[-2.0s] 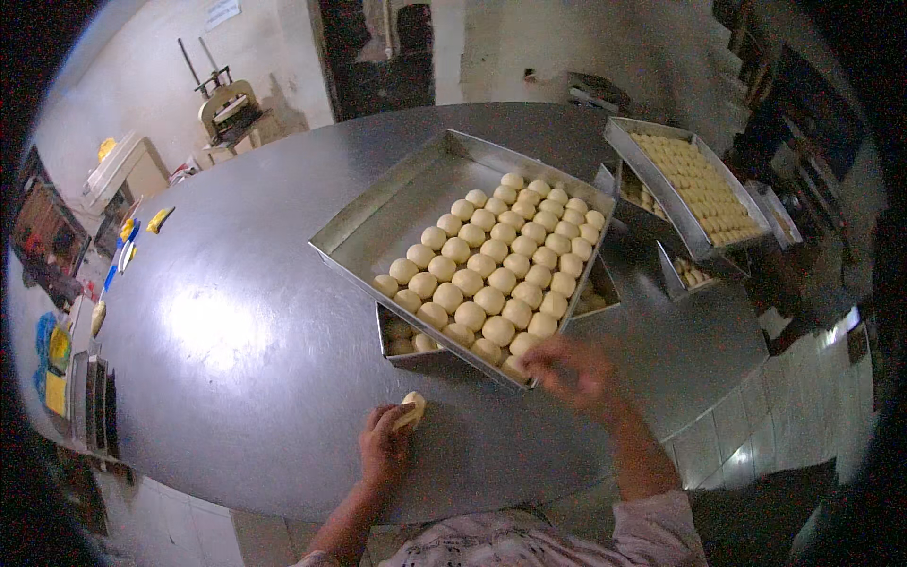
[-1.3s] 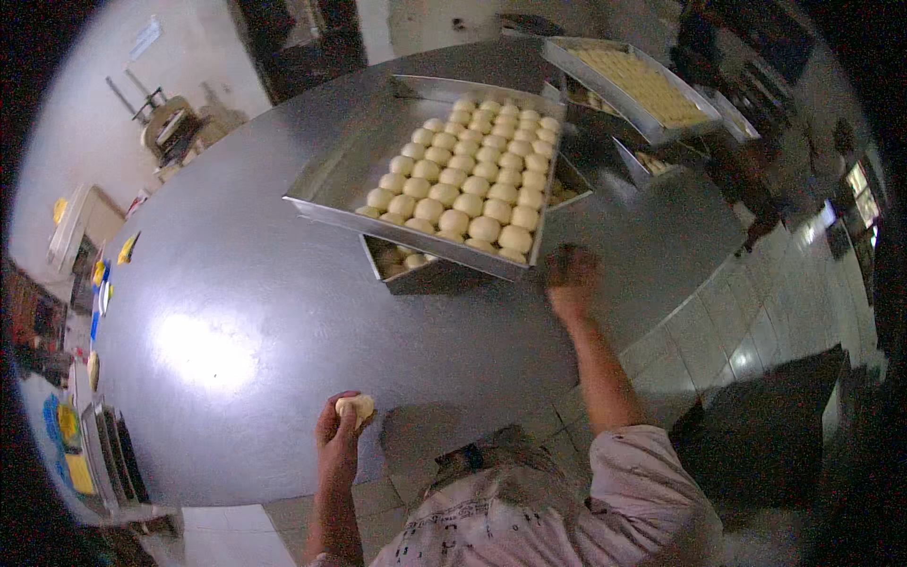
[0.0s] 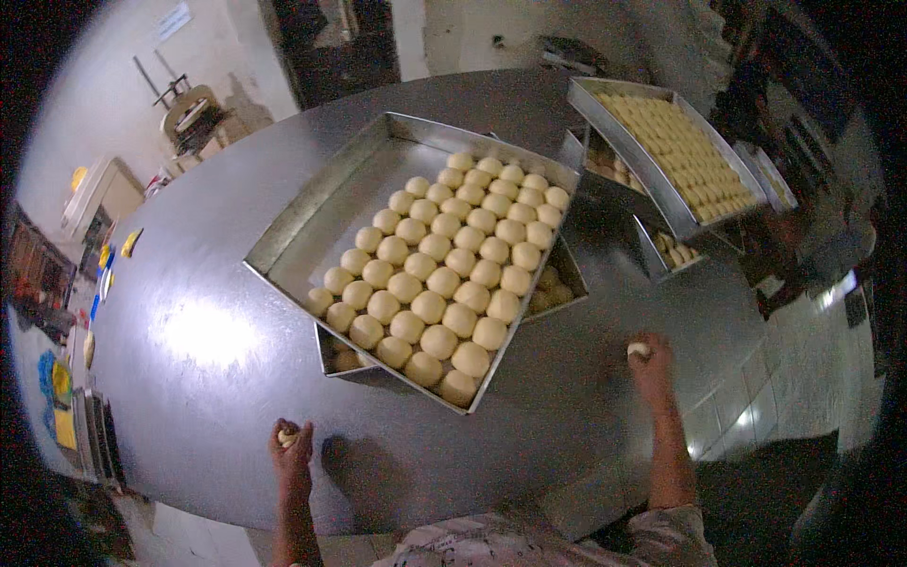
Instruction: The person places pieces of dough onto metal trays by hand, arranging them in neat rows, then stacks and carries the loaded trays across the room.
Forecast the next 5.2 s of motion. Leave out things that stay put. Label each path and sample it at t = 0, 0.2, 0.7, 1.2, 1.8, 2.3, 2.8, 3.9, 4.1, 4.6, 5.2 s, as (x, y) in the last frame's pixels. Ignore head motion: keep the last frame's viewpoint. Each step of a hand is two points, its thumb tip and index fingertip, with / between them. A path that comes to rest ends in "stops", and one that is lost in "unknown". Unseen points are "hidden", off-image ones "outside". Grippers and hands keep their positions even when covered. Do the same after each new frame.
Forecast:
partly filled metal tray of dough balls: (418, 248) (418, 248) (418, 248) (418, 248) (418, 248) (418, 248) (418, 248) (332, 317) (301, 352) (259, 415) (343, 371)
full metal tray of dough balls: (451, 283) (451, 283) (451, 283) (451, 283) (451, 283) (451, 283) (451, 283) (451, 283) (451, 283) (449, 207) (393, 114)
small piece of dough: (288, 437) (305, 455) (362, 455) hidden hidden (574, 241) (481, 165) hidden hidden hidden hidden
round dough ball: (639, 350) (562, 125) hidden hidden hidden hidden hidden hidden hidden hidden hidden
left hand: (308, 426)/(298, 433) (318, 453)/(304, 450) (368, 470)/(362, 452) (310, 469)/(309, 459) (320, 457)/(317, 447) (341, 422)/(333, 404) (350, 423)/(333, 405) (296, 455)/(271, 419) (253, 488)/(239, 461) (220, 529)/(211, 505) (251, 445)/(244, 416)
right hand: (629, 354)/(634, 336) (566, 132)/(574, 106) (369, 417)/(350, 390) (500, 399)/(513, 380) (554, 387)/(567, 375) (588, 246)/(588, 220) (472, 167)/(476, 147) (509, 316)/(525, 275) (491, 318)/(497, 285) (418, 308)/(444, 296) (269, 100)/(320, 91)

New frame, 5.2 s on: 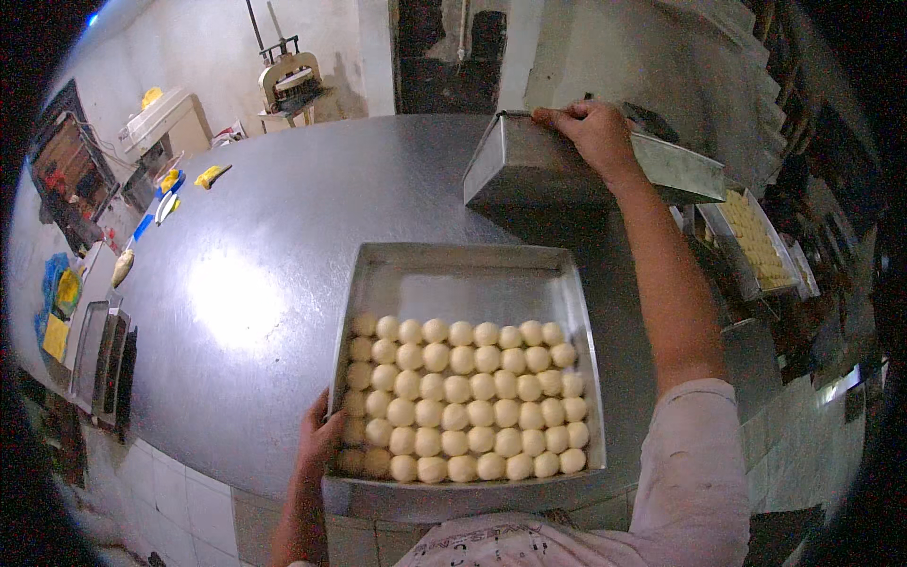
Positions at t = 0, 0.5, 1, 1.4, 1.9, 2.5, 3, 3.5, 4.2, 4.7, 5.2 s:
partly filled metal tray of dough balls: (465, 364) (571, 303) (586, 309) (600, 301) stops
full metal tray of dough balls: (588, 167) (593, 195) (614, 241) (622, 268) (622, 266) (623, 256) (644, 276) stops
full metal tray of dough balls: (751, 241) (751, 241) (751, 241) (751, 241) (751, 241) (732, 220) (739, 232) (745, 259) (653, 245) (714, 255) (714, 255)
full metal tray of dough balls: (722, 259) (722, 259) (722, 259) (722, 259) (722, 259) (722, 259) (722, 259) (722, 259) (722, 259) (730, 230) (760, 247)
left hand: (341, 416)/(336, 385) (510, 317)/(497, 303) (505, 302)/(492, 297) (517, 320)/(503, 308) (516, 312)/(511, 281) (692, 296)/(671, 277) (724, 259)/(705, 240) (747, 282)/(726, 263) (548, 319)/(516, 290) (662, 348)/(628, 333) (735, 275)/(731, 254)
right hand: (532, 116)/(553, 127) (562, 192)/(579, 190) (647, 332)/(662, 309) (661, 347)/(669, 344) (664, 345)/(670, 343) (787, 263)/(788, 259) (781, 278)/(774, 276) (791, 315)/(783, 314) (726, 297)/(714, 259) (763, 266)/(776, 258) (763, 285)/(759, 274)

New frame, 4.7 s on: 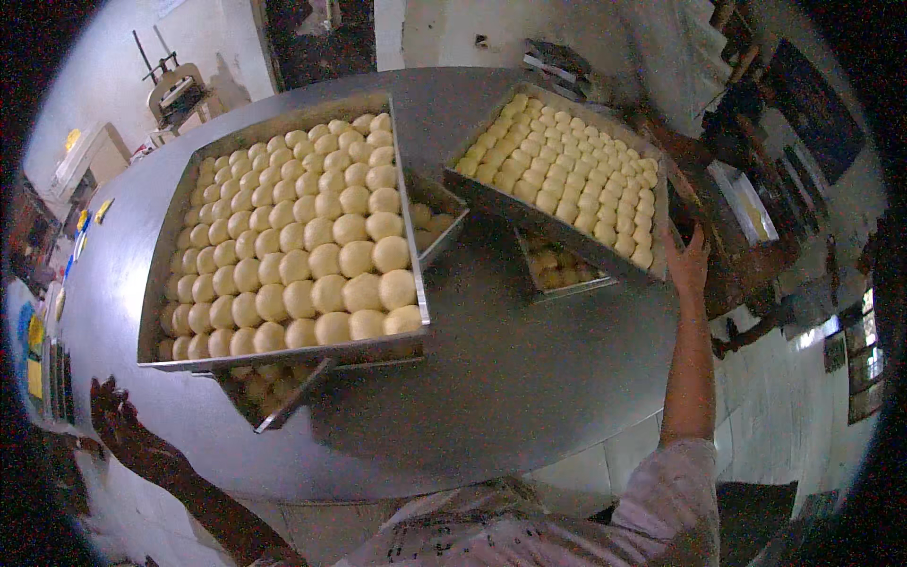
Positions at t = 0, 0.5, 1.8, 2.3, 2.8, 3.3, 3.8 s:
full metal tray of dough balls: (567, 177) (583, 192) (353, 254) (258, 222) (304, 184) stops
full metal tray of dough balls: (570, 241) (570, 241) (570, 241) (570, 241) (607, 195) (639, 311) (690, 346)
left hand: (120, 401)/(108, 379) (522, 263)/(504, 225) (313, 528)/(221, 413) (218, 410)/(164, 350) (209, 441)/(137, 402) (602, 295)/(582, 274) (659, 382)/(652, 350)
right hand: (660, 234)/(689, 220) (664, 263)/(664, 245) (609, 208)/(579, 157) (478, 99)/(460, 79) (634, 257)/(664, 228) (710, 375)/(716, 364) (724, 385)/(728, 367)

